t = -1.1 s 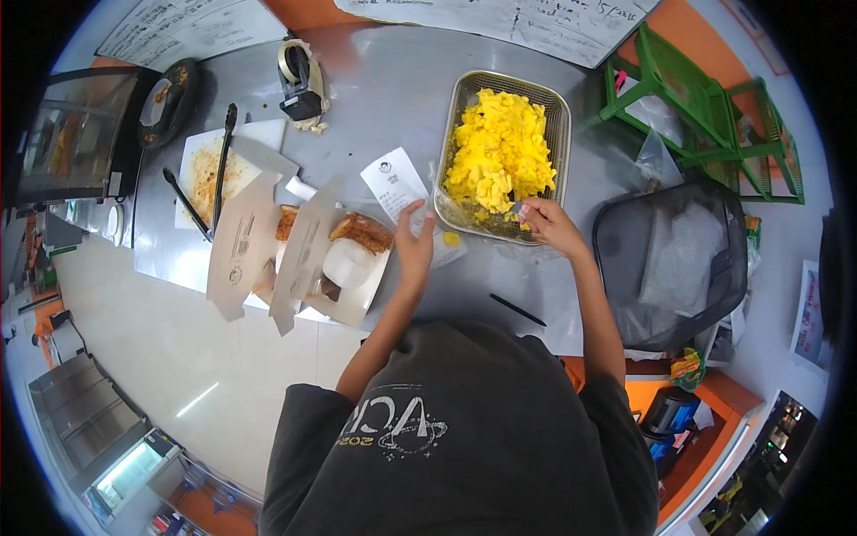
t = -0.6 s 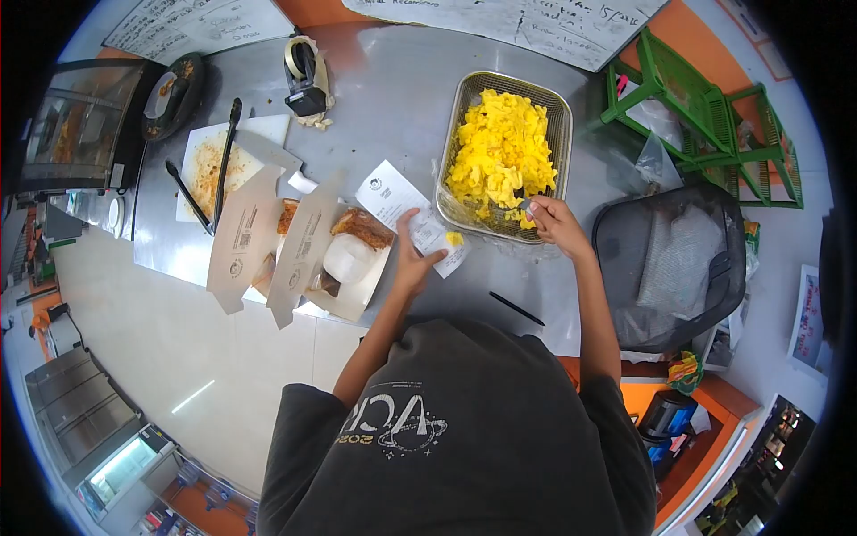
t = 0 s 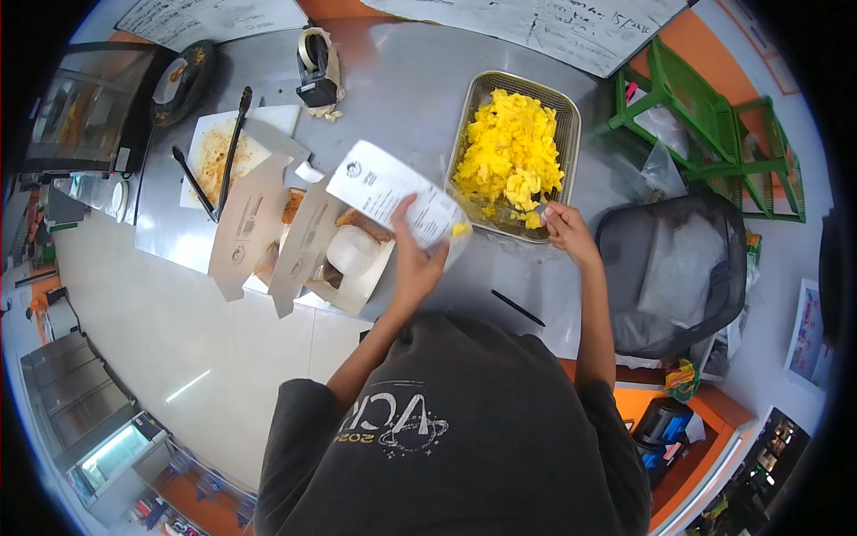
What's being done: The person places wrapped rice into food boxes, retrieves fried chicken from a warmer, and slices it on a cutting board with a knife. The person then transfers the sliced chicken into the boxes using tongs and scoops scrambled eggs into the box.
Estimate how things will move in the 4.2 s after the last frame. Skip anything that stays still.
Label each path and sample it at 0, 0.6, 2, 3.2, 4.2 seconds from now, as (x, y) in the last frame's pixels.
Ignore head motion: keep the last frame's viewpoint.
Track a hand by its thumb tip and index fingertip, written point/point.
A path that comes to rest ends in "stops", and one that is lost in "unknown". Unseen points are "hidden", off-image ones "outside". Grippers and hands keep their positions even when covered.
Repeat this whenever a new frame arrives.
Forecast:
white paper receipt: (399, 200) (291, 267) (221, 302) (284, 240) (399, 177)
metal serving spoon: (538, 205) (513, 216) (444, 225) (540, 189) (477, 196)
left hand: (440, 245)/(420, 197) (351, 260)/(289, 256) (276, 281)/(212, 293) (349, 247)/(288, 229) (442, 201)/(403, 169)
right hand: (546, 209)/(543, 225) (516, 221)/(516, 238) (463, 248)/(459, 256) (549, 222)/(551, 208) (482, 205)/(488, 214)

